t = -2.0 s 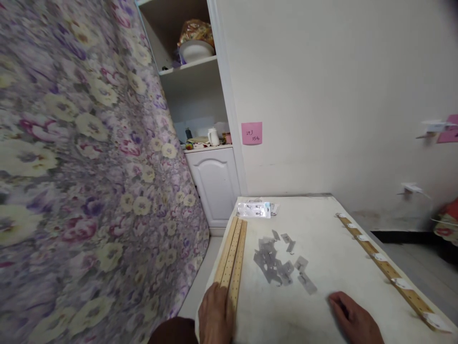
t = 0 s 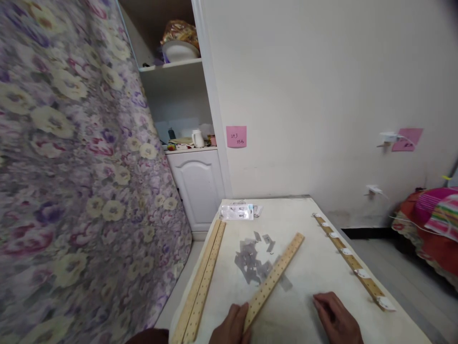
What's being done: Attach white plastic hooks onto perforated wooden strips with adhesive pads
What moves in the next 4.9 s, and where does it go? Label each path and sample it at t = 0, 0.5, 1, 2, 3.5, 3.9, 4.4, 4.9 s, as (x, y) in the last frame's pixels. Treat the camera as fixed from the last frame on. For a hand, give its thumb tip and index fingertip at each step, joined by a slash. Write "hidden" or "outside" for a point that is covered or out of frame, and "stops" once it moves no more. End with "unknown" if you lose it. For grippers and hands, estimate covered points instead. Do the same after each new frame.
clear adhesive hook: (286, 283) (286, 283) (286, 283) (282, 277) (239, 321) (230, 319) (224, 311) (224, 311)
right hand: (316, 306)/(313, 301) (315, 317)/(304, 294) (316, 323)/(307, 305) (287, 283)/(292, 282) (245, 315)/(241, 316) (235, 305)/(231, 308) (231, 300)/(227, 301) (230, 301)/(226, 298)

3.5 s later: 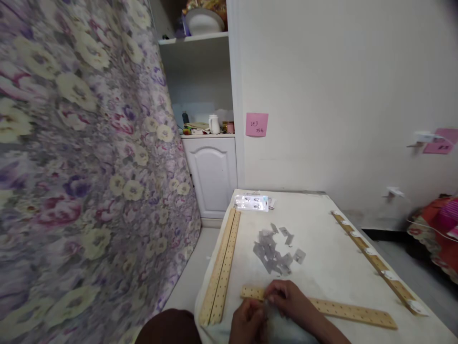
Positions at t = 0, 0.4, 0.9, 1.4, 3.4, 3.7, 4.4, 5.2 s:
clear adhesive hook: (266, 306) (254, 303) (247, 294) (246, 295) (246, 293) stops
clear adhesive hook: (299, 256) (299, 256) (299, 256) (299, 256) (299, 256) (299, 256) (298, 255) (307, 265)
left hand: (265, 307)/(263, 315) (253, 301)/(252, 314) (246, 295)/(246, 308) (245, 296)/(246, 306) (243, 296)/(246, 305) (242, 294)/(246, 305) unknown
right hand: (272, 301)/(268, 302) (260, 290)/(255, 293) (252, 284)/(248, 285) (252, 286)/(247, 283) (252, 281)/(249, 278) (267, 291)/(262, 288) (305, 260)/(298, 259) (311, 260)/(307, 262)

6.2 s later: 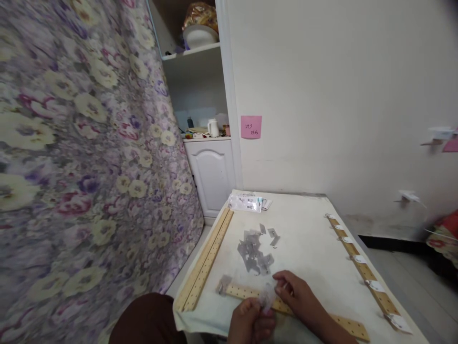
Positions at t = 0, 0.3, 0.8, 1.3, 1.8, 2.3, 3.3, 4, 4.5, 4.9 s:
clear adhesive hook: (268, 296) (263, 306) (243, 299) (242, 297) (241, 294) (241, 293) stops
left hand: (263, 297)/(262, 306) (261, 304)/(258, 316) (243, 299)/(243, 310) stops
right hand: (278, 291)/(273, 282) (268, 298)/(264, 293) (250, 286)/(244, 284) (249, 285)/(243, 283) (250, 287)/(243, 281) (249, 292)/(243, 282) (250, 293)/(244, 281) (249, 292)/(246, 279) (251, 292)/(248, 280) (263, 294)/(258, 288)

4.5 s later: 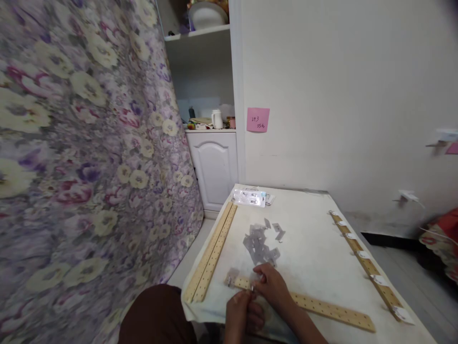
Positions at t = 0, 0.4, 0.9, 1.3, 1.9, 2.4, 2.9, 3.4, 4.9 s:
perforated wooden strip: (298, 300) (298, 300) (298, 300) (298, 300) (295, 298) (285, 293) stops
clear adhesive hook: (253, 284) (253, 282) (253, 283) (253, 285) (246, 276) stops
left hand: (249, 288)/(254, 297) (248, 288)/(254, 297) (249, 287)/(255, 297) (247, 288)/(254, 296) (244, 287)/(253, 296) (244, 288)/(253, 297) (246, 288)/(254, 298) (249, 290)/(256, 303) (273, 297)/(271, 309)
right hand: (259, 283)/(256, 272) (272, 286)/(266, 280) (262, 300)/(251, 290) (263, 301)/(251, 290) (283, 300)/(276, 290) (272, 294)/(266, 285) (276, 267)/(279, 271) (283, 268)/(286, 274) (280, 310)/(274, 314)

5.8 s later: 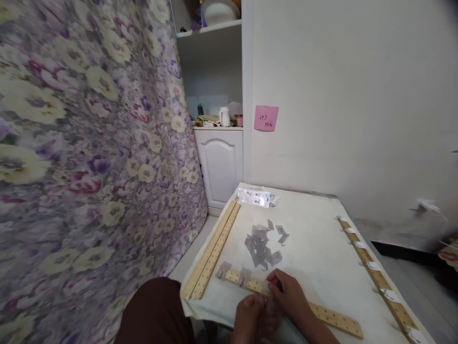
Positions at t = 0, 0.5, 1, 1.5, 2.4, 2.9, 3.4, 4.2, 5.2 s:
clear adhesive hook: (270, 295) (267, 291) (267, 291) (267, 289) (267, 290) (266, 289) (267, 289) (266, 288) (265, 285)
right hand: (273, 286)/(269, 285) (273, 283)/(269, 281) (273, 285)/(269, 280) (274, 287)/(269, 279) (272, 290)/(269, 281) (271, 292)/(269, 281) (270, 292)/(267, 277) (268, 285)/(271, 280) (285, 300)/(278, 292)

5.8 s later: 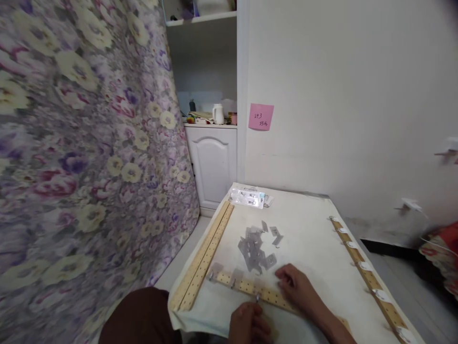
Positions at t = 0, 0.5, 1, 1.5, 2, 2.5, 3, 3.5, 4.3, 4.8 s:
clear adhesive hook: (270, 261) (270, 264) (282, 277) (278, 287) (287, 298) (289, 309) (291, 307) (287, 303) (286, 302) (285, 300)
left hand: (255, 302)/(259, 311) (256, 300)/(261, 313) (284, 315)/(287, 315) (286, 292)/(282, 298) (286, 301)/(284, 306) (290, 304)/(287, 313) (296, 314)/(290, 316) (285, 302)/(282, 310) (282, 303)/(281, 308) (282, 305)/(283, 311)
right hand: (284, 284)/(279, 279) (280, 261)/(278, 263) (296, 283)/(293, 286) (290, 308)/(282, 309) (297, 295)/(289, 298) (291, 298)/(287, 290) (295, 295)/(293, 296) (291, 289)/(289, 290) (292, 289)/(291, 292) (292, 290)/(291, 293)

